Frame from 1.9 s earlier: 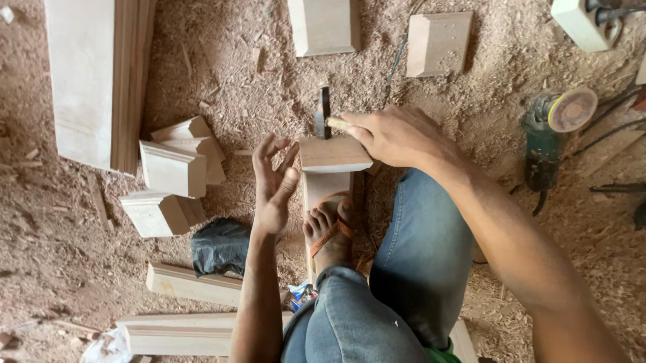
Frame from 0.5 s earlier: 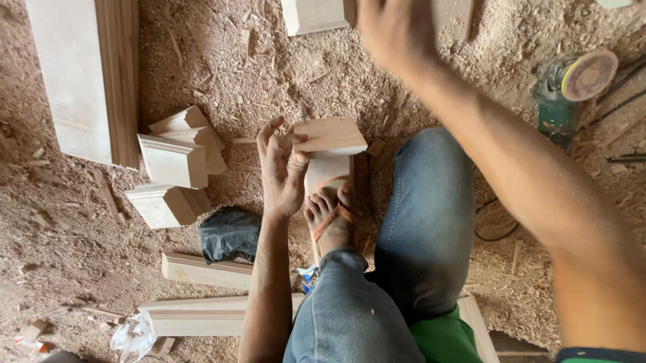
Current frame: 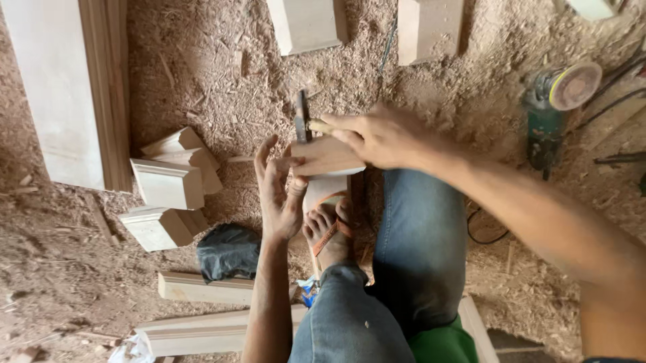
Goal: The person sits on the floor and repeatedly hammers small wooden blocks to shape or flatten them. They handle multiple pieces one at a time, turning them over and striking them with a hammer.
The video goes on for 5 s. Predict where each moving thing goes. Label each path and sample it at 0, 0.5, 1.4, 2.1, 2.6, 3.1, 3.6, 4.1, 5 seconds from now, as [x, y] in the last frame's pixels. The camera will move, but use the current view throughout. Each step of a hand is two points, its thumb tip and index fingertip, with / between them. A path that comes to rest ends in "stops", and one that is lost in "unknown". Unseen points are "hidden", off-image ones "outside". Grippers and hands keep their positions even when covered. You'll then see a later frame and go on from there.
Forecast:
hammer with wooden handle: [309, 123] [297, 83] [305, 112] [294, 112] [315, 122] [336, 130] [355, 138] [357, 89] [319, 127]
small beveled wooden block: [327, 156] [327, 158] [331, 174] [331, 172] [334, 175] [339, 168] [335, 175] [344, 174] [343, 169]
left hand: [302, 176]/[299, 158] [303, 182]/[301, 164] [300, 187]/[302, 171] [300, 187]/[301, 172] [301, 153]/[308, 177] [307, 154]/[307, 179] [306, 155]/[303, 179] [315, 158]/[313, 182] [313, 154]/[315, 179]
right hand: [337, 125]/[326, 111] [341, 96]/[321, 86] [329, 126]/[313, 116] [318, 116]/[304, 109] [346, 119]/[331, 109] [374, 130]/[361, 120] [382, 130]/[379, 131] [367, 100]/[351, 82] [344, 131]/[335, 125]

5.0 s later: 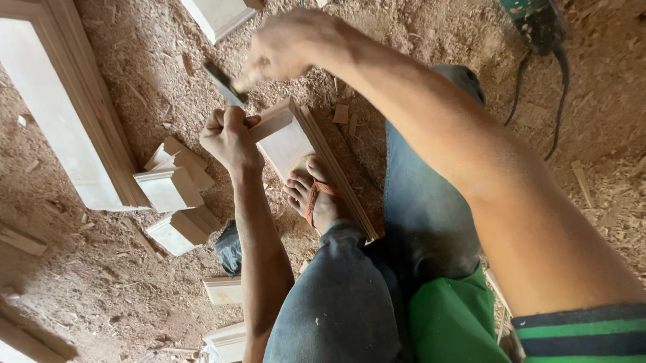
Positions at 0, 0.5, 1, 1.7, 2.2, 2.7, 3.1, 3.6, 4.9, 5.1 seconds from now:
hammer with wooden handle: [234, 86] [262, 52] [267, 82] [257, 97] [244, 53] [241, 99] [270, 96] [255, 90] [406, 35] [412, 27]
small beveled wooden block: [271, 120] [271, 122] [272, 123] [275, 124] [274, 125] [275, 125] [278, 128] [272, 127] [275, 99] [275, 99]
left hand: [234, 110]/[237, 131] [235, 112]/[237, 133] [235, 110]/[238, 132] [237, 112]/[240, 134] [237, 113]/[239, 134] [239, 113]/[240, 131] [239, 112]/[239, 133] [235, 114]/[236, 135] [282, 163]/[285, 153] [287, 176]/[296, 165]
right hand: [253, 81]/[258, 83] [282, 70]/[283, 64] [283, 76]/[288, 74] [267, 89]/[266, 88] [261, 61]/[280, 69] [264, 96]/[277, 100] [278, 91]/[287, 91] [278, 88]/[290, 93] [424, 42]/[433, 48] [425, 44]/[431, 59]

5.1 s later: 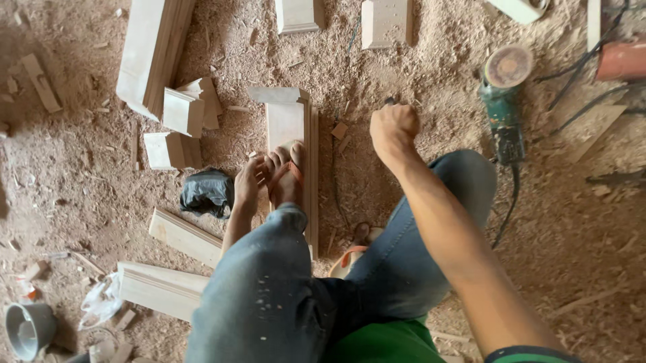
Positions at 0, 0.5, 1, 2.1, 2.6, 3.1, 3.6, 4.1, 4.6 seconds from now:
hammer with wooden handle: [392, 102] [393, 106] [387, 102] [361, 114] [369, 116] [372, 109] [372, 104] [366, 110] [367, 104]
small beveled wooden block: [276, 95] [271, 91] outside hidden hidden hidden hidden hidden hidden
long molded wooden plank: [288, 156] [283, 156] [143, 99] [82, 109] stops
small beveled wooden block: [299, 13] [299, 13] [299, 13] [299, 13] [291, 15] [256, 77] [288, 131] [263, 125] [263, 125]
left hand: [251, 159]/[264, 156] [285, 208]/[255, 172] [185, 141]/[124, 118] [220, 63]/[217, 40] [275, 42]/outside [243, 81]/[237, 56] [283, 134]/[266, 131] [213, 201]/[216, 204] [225, 195]/[235, 198]
right hand: [395, 118]/[396, 130] [384, 128]/[391, 127] [380, 120]/[383, 123] [372, 116]/[386, 112] [385, 119]/[394, 110] [383, 124]/[383, 110] [381, 123]/[381, 106] [362, 126]/[376, 111] [362, 123]/[381, 108]

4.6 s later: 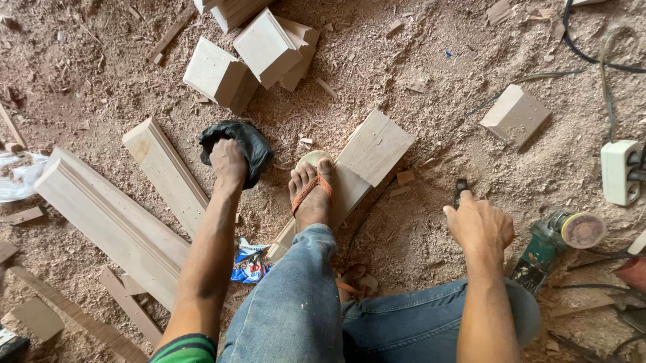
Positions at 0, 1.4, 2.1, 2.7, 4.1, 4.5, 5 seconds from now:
hammer with wooden handle: [462, 193] [464, 197] [460, 159] [437, 166] [432, 148] stops
left hand: [229, 143]/[236, 152] [400, 128]/[400, 122] [398, 140]/[398, 128] [396, 144]/[398, 132] [222, 150]/[225, 155] [211, 153]/[213, 158] [319, 149]/[322, 141]
right hand: [448, 206]/[468, 203] [479, 222]/[478, 215] [451, 184]/[456, 173] [425, 180]/[422, 180] [430, 167]/[444, 179] stops

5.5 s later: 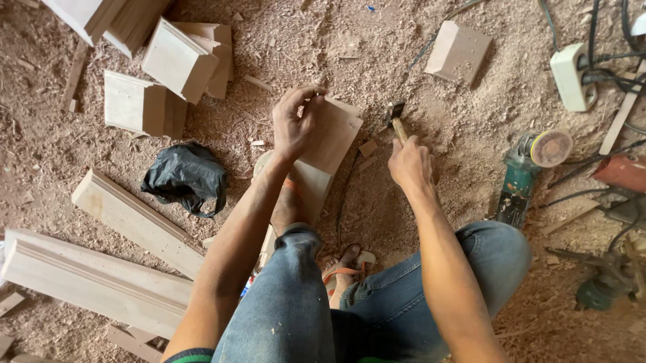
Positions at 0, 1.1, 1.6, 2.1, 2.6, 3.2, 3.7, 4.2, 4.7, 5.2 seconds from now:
hammer with wooden handle: [398, 122] [343, 116] [343, 138] [352, 130] [343, 129] [355, 119] [380, 123] stops
small beveled wooden block: [331, 134] [334, 138] [333, 139] [334, 142] [331, 146] [329, 135] [312, 106] [316, 112] [327, 103] [321, 100]
left hand: [317, 97]/[322, 92] [321, 112]/[325, 104] [320, 113]/[324, 102] [317, 115]/[323, 104] [319, 118]/[322, 105] [316, 122]/[319, 108] [299, 79]/[304, 73] [307, 77]/[302, 75] [312, 91]/[311, 73] [313, 95]/[311, 73]
right hand: [399, 143]/[408, 147] [357, 147]/[370, 148] [355, 162]/[369, 157] [357, 157]/[366, 158] [354, 153]/[368, 158] [363, 151]/[373, 159] [378, 154]/[379, 170] [336, 127]/[339, 105] [337, 114]/[348, 97] [336, 119]/[353, 97]

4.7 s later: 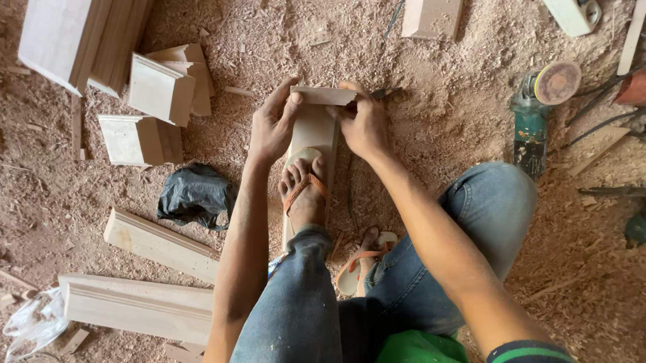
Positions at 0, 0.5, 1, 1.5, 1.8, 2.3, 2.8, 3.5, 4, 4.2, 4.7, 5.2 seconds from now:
hammer with wooden handle: [380, 96] [380, 96] [380, 96] [380, 96] [380, 96] [379, 105] [358, 53] [346, 67] outside [347, 75] [354, 70] [356, 27]
small beveled wooden block: [323, 97] [321, 95] [322, 95] [325, 100] [340, 103] [340, 103] [340, 92] [335, 92] [336, 101] [334, 102] [339, 82] [320, 93]
left hand: [296, 95]/[294, 76] [299, 98]/[293, 76] [302, 98]/[298, 77] [314, 93]/[303, 73] [336, 113]/[334, 84] [331, 91]/[334, 87] [329, 93]/[327, 93] [326, 95]/[326, 96] [324, 100]/[324, 101] [323, 99]/[324, 97] [307, 49]/[308, 51] [267, 42]/[283, 39]
right hand: [332, 106]/[338, 86] [333, 111]/[345, 83] [337, 113]/[343, 84] [344, 115]/[339, 95] [349, 105]/[342, 98] [385, 127]/[393, 121] [392, 65]/[374, 54] [399, 51]/[389, 51] [420, 14]/outside [373, 90]/[356, 78] [383, 95]/[369, 84] [399, 51]/[390, 48]

